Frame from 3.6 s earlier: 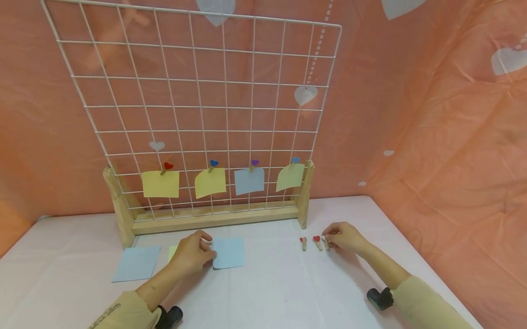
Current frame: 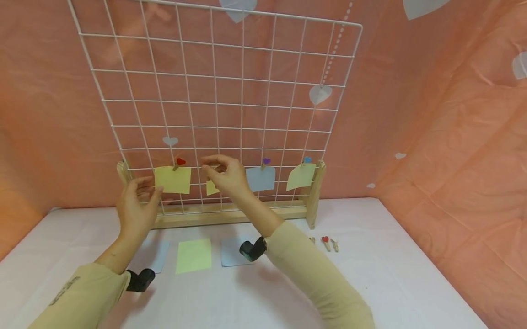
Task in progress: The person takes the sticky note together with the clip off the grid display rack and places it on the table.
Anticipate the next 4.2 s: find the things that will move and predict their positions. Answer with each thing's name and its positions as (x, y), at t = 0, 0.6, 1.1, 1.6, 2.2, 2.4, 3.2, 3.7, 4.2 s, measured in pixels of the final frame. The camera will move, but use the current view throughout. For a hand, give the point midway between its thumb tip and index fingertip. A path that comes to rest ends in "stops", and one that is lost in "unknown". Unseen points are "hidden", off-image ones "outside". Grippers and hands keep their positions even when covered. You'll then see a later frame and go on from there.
yellow sticky note: (173, 180) (173, 180) (171, 181) (172, 182) (167, 191) (164, 197) (156, 216) (154, 231) (147, 247)
red heart clip: (179, 164) (179, 164) (179, 164) (179, 164) (189, 172) (194, 175) (222, 192) (240, 204) (262, 220)
left hand: (152, 183) (153, 181) (153, 180) (153, 181) (147, 191) (145, 195) (136, 214) (132, 229) (126, 245)
right hand: (198, 164) (178, 161) (175, 160) (177, 160) (187, 168) (192, 174) (221, 191) (238, 202) (259, 216)

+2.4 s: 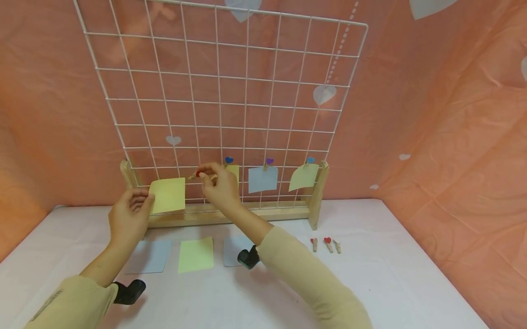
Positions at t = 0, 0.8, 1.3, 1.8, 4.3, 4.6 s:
yellow sticky note: (167, 196) (159, 215) (156, 230) (150, 245) hidden hidden
red heart clip: (197, 175) (224, 192) (242, 204) (264, 220) (324, 258) (323, 256)
left hand: (148, 194) (138, 213) (135, 227) (128, 243) unknown
right hand: (195, 173) (223, 190) (241, 201) (262, 216) (318, 249) (311, 240)

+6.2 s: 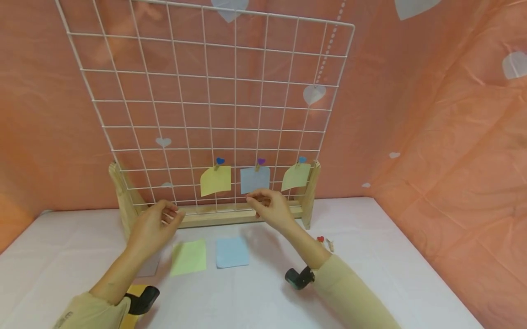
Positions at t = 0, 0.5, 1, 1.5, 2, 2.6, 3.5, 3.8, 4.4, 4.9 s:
yellow sticky note: (216, 180) (216, 180) (216, 180) (214, 180) (212, 182) (214, 186) (206, 203) (203, 207) (199, 218) (195, 227)
dark blue heart clip: (219, 163) (219, 163) (219, 163) (219, 163) (218, 163) (223, 164) (239, 181) (244, 187) (254, 197) (267, 206)
left hand: (176, 214) (188, 193) (194, 187) (198, 186) (198, 183) (196, 186) (188, 203) (185, 207) (181, 217) (178, 226)
right hand: (243, 199) (234, 179) (225, 168) (218, 159) (216, 159) (221, 160) (236, 178) (241, 184) (252, 195) (264, 202)

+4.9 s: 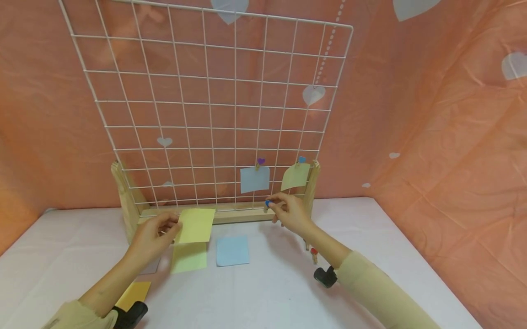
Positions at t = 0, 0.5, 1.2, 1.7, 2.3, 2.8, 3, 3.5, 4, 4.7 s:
yellow sticky note: (195, 226) (191, 234) (187, 254) (183, 265) (183, 281) (182, 290) (181, 292) (180, 295) (181, 294) (190, 298)
dark blue heart clip: (267, 206) (280, 213) (293, 223) (293, 231) (293, 235) stops
left hand: (178, 224) (175, 233) (172, 254) (169, 267) (168, 280) (168, 289) (167, 292) (164, 295) (167, 283) (197, 235)
right hand: (264, 202) (276, 210) (291, 220) (291, 229) (291, 233) (292, 233) (291, 232) (290, 230) (289, 228) (274, 214)

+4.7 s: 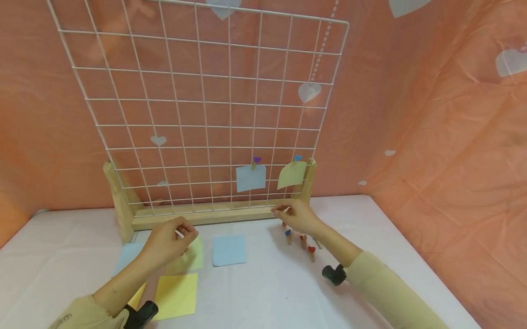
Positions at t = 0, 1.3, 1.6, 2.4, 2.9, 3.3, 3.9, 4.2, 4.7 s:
light blue sticky note: (250, 178) (250, 178) (250, 178) (250, 178) (248, 178) (249, 179) (249, 180) (251, 182) (248, 192)
purple heart clip: (256, 162) (256, 162) (256, 162) (256, 162) (256, 161) (256, 162) (256, 161) (260, 163) (269, 163)
left hand: (192, 235) (221, 190) (224, 186) (234, 182) (236, 183) (237, 183) (237, 184) (236, 186) (233, 197)
right hand: (271, 213) (262, 173) (262, 168) (255, 158) (253, 158) (252, 157) (253, 158) (257, 159) (265, 160)

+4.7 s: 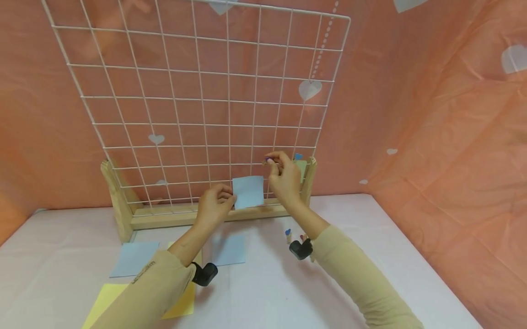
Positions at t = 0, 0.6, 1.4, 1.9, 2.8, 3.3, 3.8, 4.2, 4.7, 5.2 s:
light blue sticky note: (248, 192) (245, 216) (237, 233) (232, 244) (227, 271) (230, 286) (230, 291) stops
purple heart clip: (268, 162) (277, 181) (287, 198) (292, 209) (297, 220) (297, 221) (296, 227) (300, 229) stops
left hand: (232, 197) (227, 219) (219, 237) (214, 247) (208, 272) (212, 287) (212, 291) (213, 287) (231, 251) (251, 219)
right hand: (265, 159) (272, 177) (284, 196) (289, 206) (295, 215) (295, 218) (296, 221) (297, 220) (298, 207) (300, 191)

